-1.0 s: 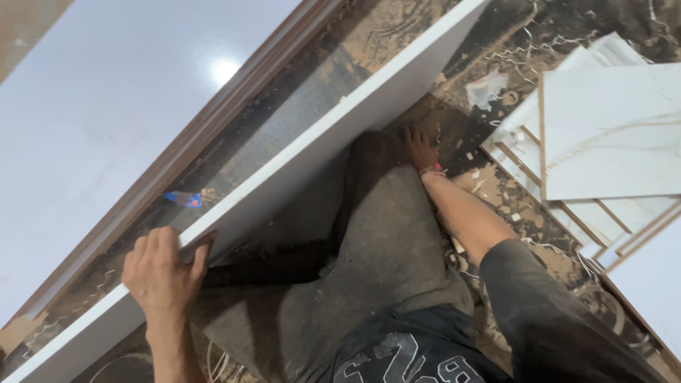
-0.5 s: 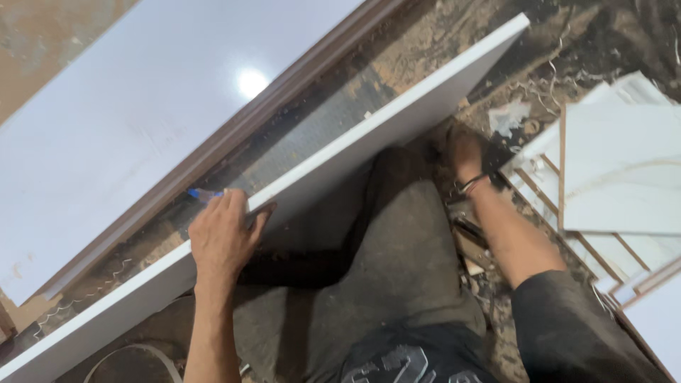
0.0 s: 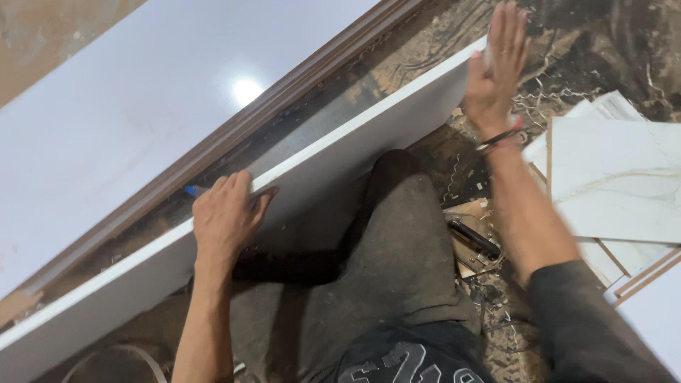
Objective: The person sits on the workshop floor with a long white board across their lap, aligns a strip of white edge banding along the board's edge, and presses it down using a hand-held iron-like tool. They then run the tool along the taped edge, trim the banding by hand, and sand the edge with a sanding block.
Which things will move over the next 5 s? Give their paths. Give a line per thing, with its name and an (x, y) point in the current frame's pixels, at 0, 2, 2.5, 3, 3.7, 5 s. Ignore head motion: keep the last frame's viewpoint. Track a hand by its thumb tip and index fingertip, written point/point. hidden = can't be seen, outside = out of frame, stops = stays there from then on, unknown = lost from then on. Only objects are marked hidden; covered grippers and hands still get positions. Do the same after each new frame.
long white board: (271, 194) (256, 220) (266, 206) (291, 190) (294, 186) (314, 166)
small piece of sandpaper: hidden (383, 111) (294, 143) (485, 130) hidden (485, 180)
left hand: (273, 191)/(244, 194) (234, 233)/(200, 239) (250, 214)/(220, 213) (241, 224)/(210, 228) (237, 228)/(205, 236) (289, 196)/(263, 195)
right hand: (458, 63)/(478, 3) (399, 134)/(393, 127) (314, 170)/(308, 133) (506, 103)/(495, 117) (528, 25)/(522, 18) (390, 143)/(411, 106)

